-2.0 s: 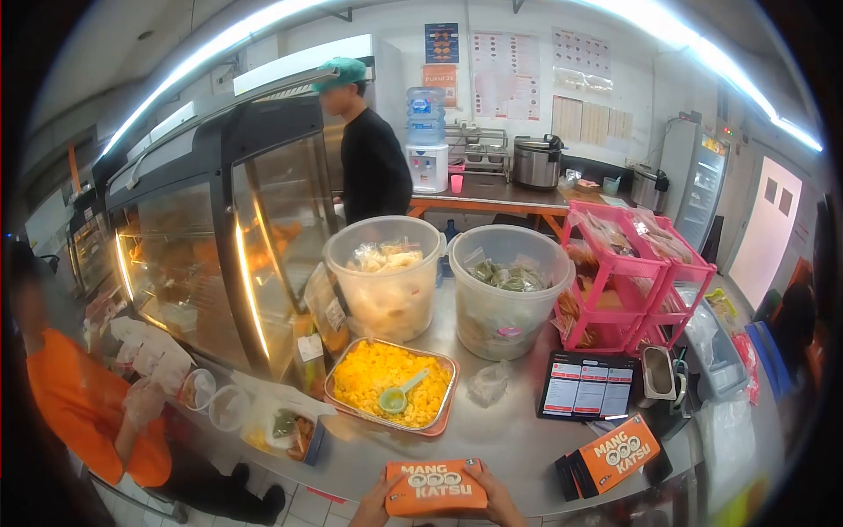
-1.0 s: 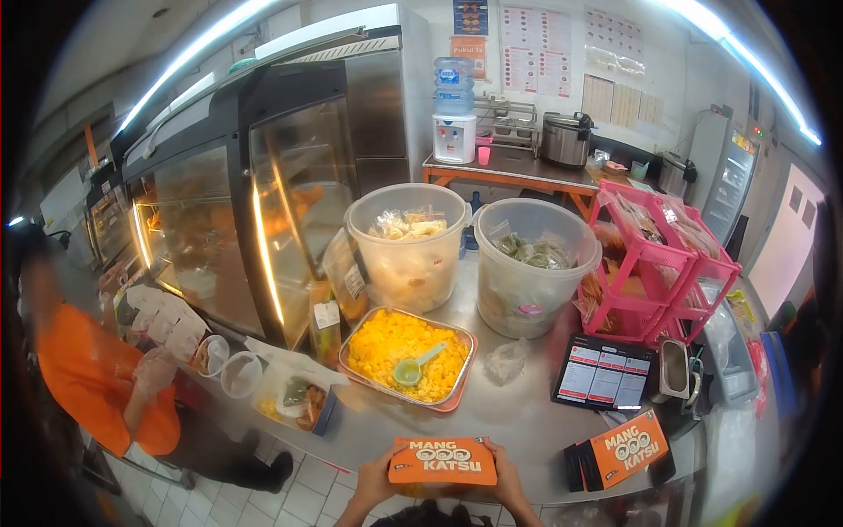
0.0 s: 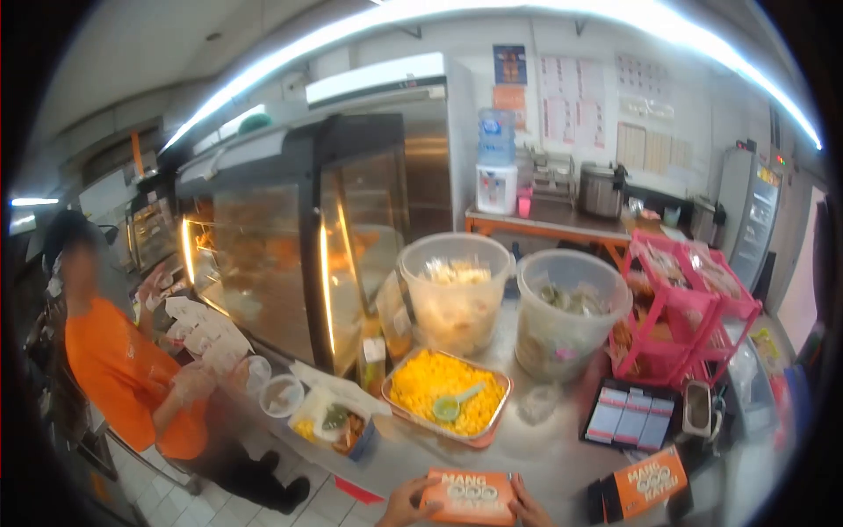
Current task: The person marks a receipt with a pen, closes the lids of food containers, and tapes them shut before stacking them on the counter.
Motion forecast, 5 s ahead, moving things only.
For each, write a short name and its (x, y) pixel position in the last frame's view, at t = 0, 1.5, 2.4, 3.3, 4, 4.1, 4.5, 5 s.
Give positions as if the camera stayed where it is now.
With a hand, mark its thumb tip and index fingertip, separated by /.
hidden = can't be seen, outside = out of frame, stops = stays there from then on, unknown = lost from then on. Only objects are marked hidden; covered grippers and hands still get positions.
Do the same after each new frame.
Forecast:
orange Mang Katsu food box: (470, 497) (468, 493) (477, 483) (490, 482) (498, 482) stops
left hand: (440, 502)/(437, 479) (452, 524)/(472, 493) (448, 507)/(442, 485) (456, 513)/(461, 504) (486, 510)/(484, 500) (489, 509)/(485, 499) (494, 505)/(492, 487) (493, 507)/(492, 489)
right hand: (508, 501)/(513, 479) (486, 521)/(473, 488) (506, 506)/(502, 493) (525, 520)/(534, 499) (713, 439)/(713, 451) (716, 438)/(714, 449) (727, 446)/(724, 449) (718, 465)/(715, 464)

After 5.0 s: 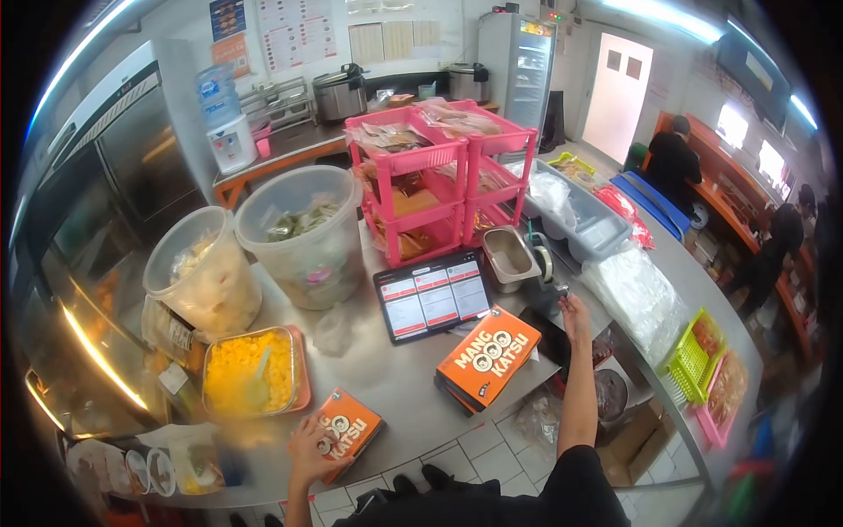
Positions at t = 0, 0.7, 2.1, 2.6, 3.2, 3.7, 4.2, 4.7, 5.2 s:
strip of clear tape: (562, 294) (572, 297) (357, 447) stops
left hand: (352, 460)/(335, 445) (352, 458)/(335, 445) (350, 459)/(339, 441) (354, 452)/(354, 442) (357, 453)/(352, 449) (329, 457)/(325, 447) (355, 459)/(345, 449) (349, 460)/(343, 455) (352, 460)/(349, 449)
right hand: (574, 295)/(570, 296) (578, 300)/(576, 304) (357, 449)/(358, 454) (362, 440)/(365, 450) (358, 448)/(359, 451) (363, 452)/(368, 464) (360, 451)/(363, 456) (360, 450)/(363, 455) (363, 449)/(370, 451)

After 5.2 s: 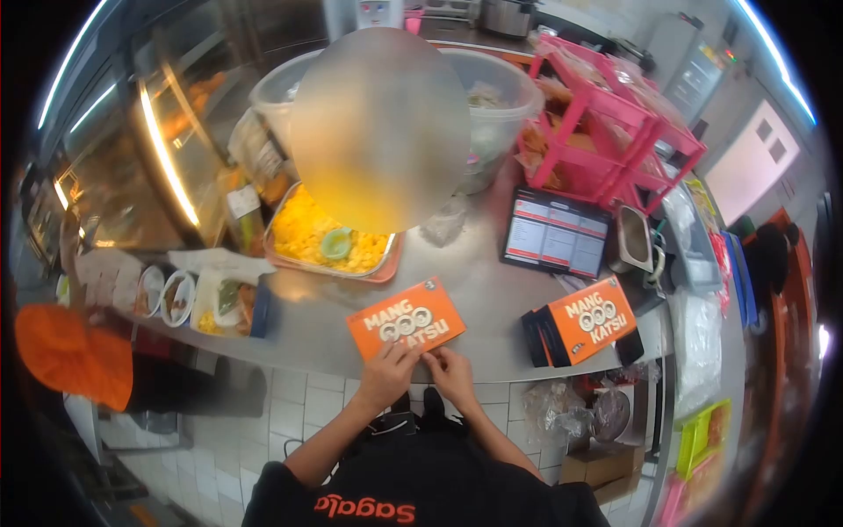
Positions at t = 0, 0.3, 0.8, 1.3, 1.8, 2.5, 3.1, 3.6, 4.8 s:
orange Mang Katsu food box: (407, 323) (411, 322) (439, 315) (619, 315) (602, 308) stops
orange Mang Katsu food box: (230, 303) (230, 303) (230, 303) (230, 303) (221, 304) (260, 315) (395, 340) (410, 328) (414, 347)
left hand: (414, 360)/(419, 348) (430, 365)/(423, 339) (453, 349)/(440, 295) (622, 350)/(630, 286) (291, 300)/(273, 292) (312, 336)/(308, 336) (335, 321)/(300, 298) (352, 287)/(352, 294) (357, 372)/(372, 352)
right hand: (427, 353)/(431, 357) (425, 358)/(437, 361) (491, 395)/(497, 399) (533, 416)/(540, 414) (466, 388)/(470, 380) (398, 388)/(400, 379) (468, 288)/(486, 278) (442, 272)/(448, 281) (474, 356)/(462, 333)

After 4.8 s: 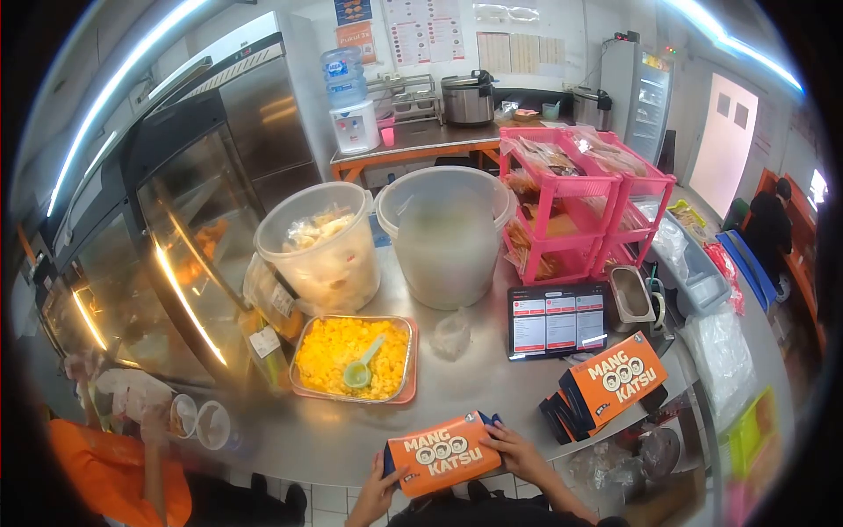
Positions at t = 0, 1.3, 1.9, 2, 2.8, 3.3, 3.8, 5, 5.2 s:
orange Mang Katsu food box: (443, 453) (430, 447) (429, 454) (428, 453) (429, 456) (442, 448) (438, 455) (419, 451) (425, 450)
left hand: (395, 481)/(405, 463) (390, 456)/(395, 431) (397, 463)/(394, 435) (395, 466)/(393, 437) (405, 454)/(403, 439) (411, 444)/(403, 433) (411, 445)/(403, 433) (435, 472)/(429, 439) (437, 462)/(435, 437)
right hand: (499, 450)/(483, 434) (479, 432)/(473, 416) (478, 424)/(474, 417) (476, 425)/(472, 417) (482, 426)/(480, 409) (484, 401)/(489, 391) (484, 421)/(485, 410) (464, 459)/(438, 442) (465, 459)/(439, 450)

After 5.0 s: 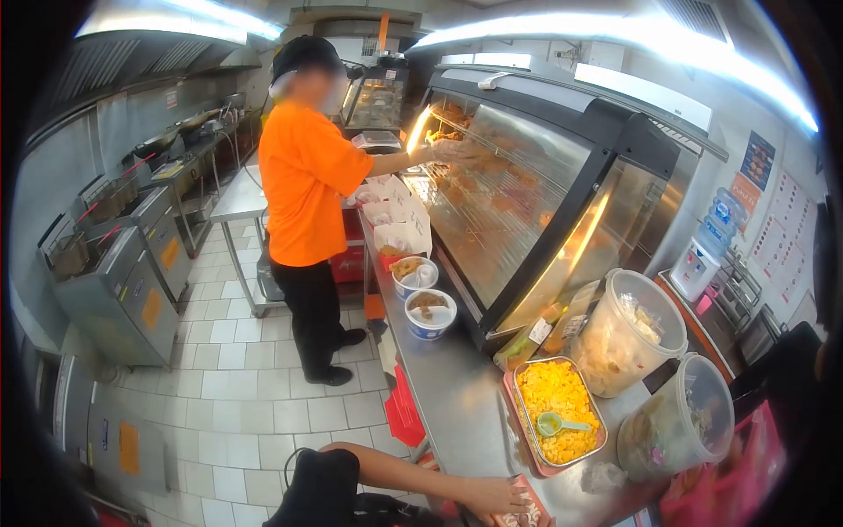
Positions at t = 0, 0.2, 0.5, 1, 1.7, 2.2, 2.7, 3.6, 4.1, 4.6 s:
orange Mang Katsu food box: (522, 507) (523, 511) (522, 508) (521, 505) (520, 518) (518, 520) (529, 526) (531, 525) stops

